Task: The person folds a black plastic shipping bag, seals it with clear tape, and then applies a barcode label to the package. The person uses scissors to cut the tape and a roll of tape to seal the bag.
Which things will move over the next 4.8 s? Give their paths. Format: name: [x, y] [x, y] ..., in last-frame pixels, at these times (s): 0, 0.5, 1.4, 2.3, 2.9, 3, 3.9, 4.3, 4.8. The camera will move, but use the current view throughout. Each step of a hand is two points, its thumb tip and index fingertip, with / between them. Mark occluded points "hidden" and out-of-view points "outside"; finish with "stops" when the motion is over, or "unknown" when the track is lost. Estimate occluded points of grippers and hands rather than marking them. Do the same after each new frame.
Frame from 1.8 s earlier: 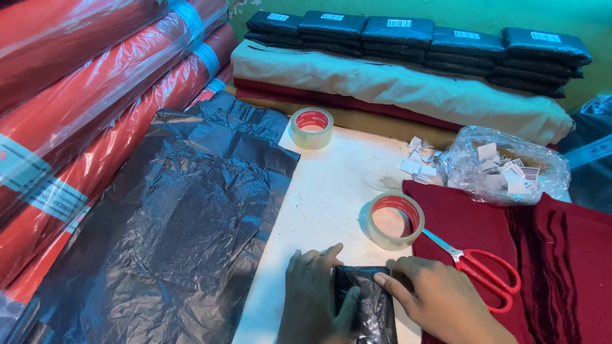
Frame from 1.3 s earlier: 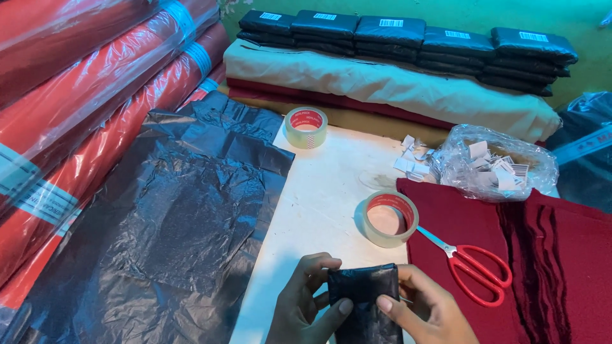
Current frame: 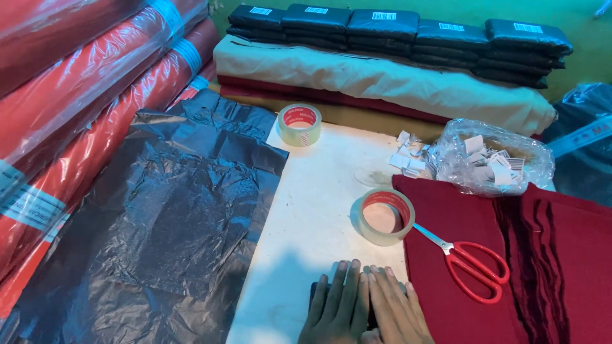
black plastic-wrapped package: [363, 311] [362, 314] [360, 320] [352, 298] [358, 298] [361, 298] [366, 290] stops
left hand: [375, 307]/[367, 272] [366, 313]/[358, 276] [313, 327]/[318, 284] [342, 325]/[335, 281] [358, 320]/[353, 280] [346, 311]/[333, 264] [321, 297]/[308, 289] [454, 315]/[472, 302] [494, 215]/[498, 186]
right hand: [383, 330]/[370, 277] [364, 329]/[366, 278] outside/[402, 296] outside/[370, 295] [366, 332]/[390, 280] [376, 328]/[397, 279] [435, 323]/outside [495, 288]/[488, 275] [494, 187]/[505, 175]

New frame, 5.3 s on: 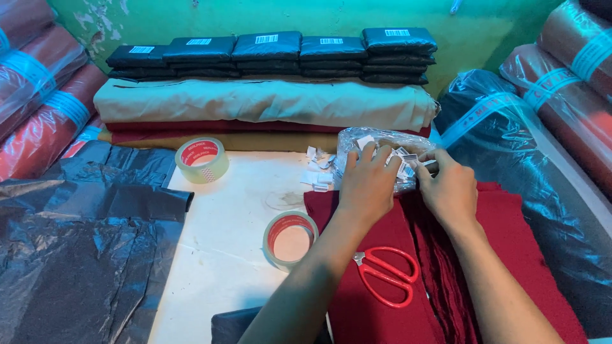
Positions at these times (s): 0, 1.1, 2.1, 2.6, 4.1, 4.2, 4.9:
small white barcode label: hidden hidden [325, 222] [252, 246] [257, 264] [256, 264] [228, 284]
left hand: [390, 187]/[397, 163] [375, 157]/[379, 156] [320, 226]/[319, 211] [254, 269]/[255, 250] [250, 287]/[252, 276] [251, 288]/[251, 278] [237, 277]/[234, 272]
right hand: [421, 169]/[421, 160] [409, 182]/[401, 174] [344, 219]/[335, 220] [262, 265]/[256, 252] [270, 276]/[265, 277] [267, 282]/[264, 278] [312, 272]/[297, 254]

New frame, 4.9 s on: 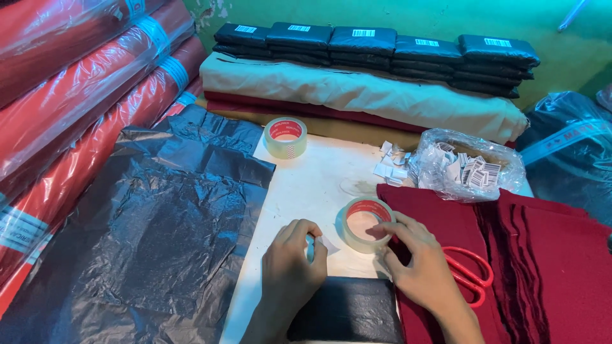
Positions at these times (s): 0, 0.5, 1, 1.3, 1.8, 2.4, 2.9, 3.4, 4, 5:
clear tape roll with red core: [368, 225] [353, 231] [345, 253] [346, 259] [355, 260] [359, 260] [361, 257] [336, 216] [321, 203] [326, 139]
red-handled scissors: [461, 270] [461, 270] [461, 270] [461, 270] [461, 270] [461, 270] [461, 270] [424, 247] [386, 228] [350, 162]
small white barcode label: [311, 247] hidden hidden hidden [297, 238] stops
left hand: [321, 244]/[319, 238] [333, 235]/[329, 207] [350, 254]/[341, 215] [345, 255]/[342, 226] [331, 239]/[348, 243] [322, 237]/[345, 226] [329, 240]/[349, 218] [345, 242]/[333, 234] [332, 226]/[319, 216] [319, 161]/[318, 128]
right hand: [387, 254]/[374, 235] [378, 252]/[370, 236] [357, 277]/[352, 250] [360, 282]/[353, 255] [374, 281]/[363, 256] [387, 267]/[361, 250] [393, 259]/[363, 236] [419, 251]/[414, 238] [368, 230]/[370, 220] [346, 171]/[349, 142]

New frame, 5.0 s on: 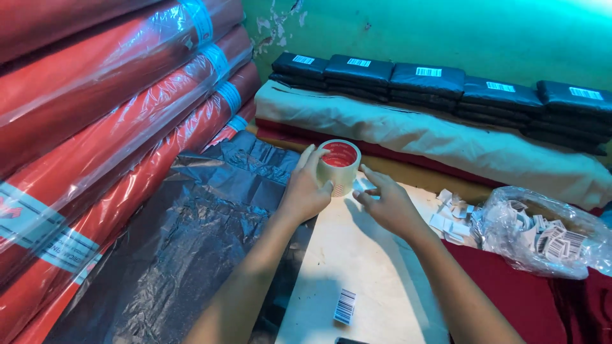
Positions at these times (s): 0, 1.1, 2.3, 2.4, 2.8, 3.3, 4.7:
clear tape roll with red core: [338, 162] [297, 148] stops
red-handled scissors: [361, 186] [414, 283] [360, 280] [353, 288] [341, 289] [323, 283] [305, 140]
left hand: [332, 184]/[331, 153] [414, 299]/[403, 271] [358, 284]/[367, 268] [354, 261]/[356, 262] [344, 244]/[342, 266] [316, 231]/[330, 242] [282, 179]/[286, 180]
right hand: [357, 195]/[361, 166] [438, 286]/[430, 283] [386, 281]/[369, 271] [380, 289]/[363, 283] [368, 299]/[354, 274] [342, 281]/[328, 269] [330, 206]/[326, 207]

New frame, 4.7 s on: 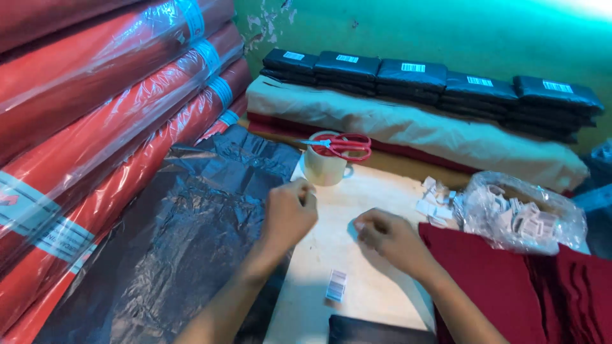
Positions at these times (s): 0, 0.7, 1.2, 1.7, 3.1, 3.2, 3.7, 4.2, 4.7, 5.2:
small white barcode label: [336, 286] [406, 287] [432, 280] [425, 280] [423, 285] stops
left hand: [311, 193]/[315, 193] [413, 300]/[406, 299] [429, 288]/[431, 276] [427, 308]/[429, 297] [430, 316]/[438, 306] [430, 316]/[437, 307] [432, 316]/[436, 306] [434, 318]/[439, 311] [422, 317]/[434, 310] [429, 317]/[435, 311]
right hand: [362, 225]/[357, 225] [419, 292]/[413, 272] [437, 289]/[438, 283] [435, 305]/[424, 296] [436, 311]/[426, 303] stops

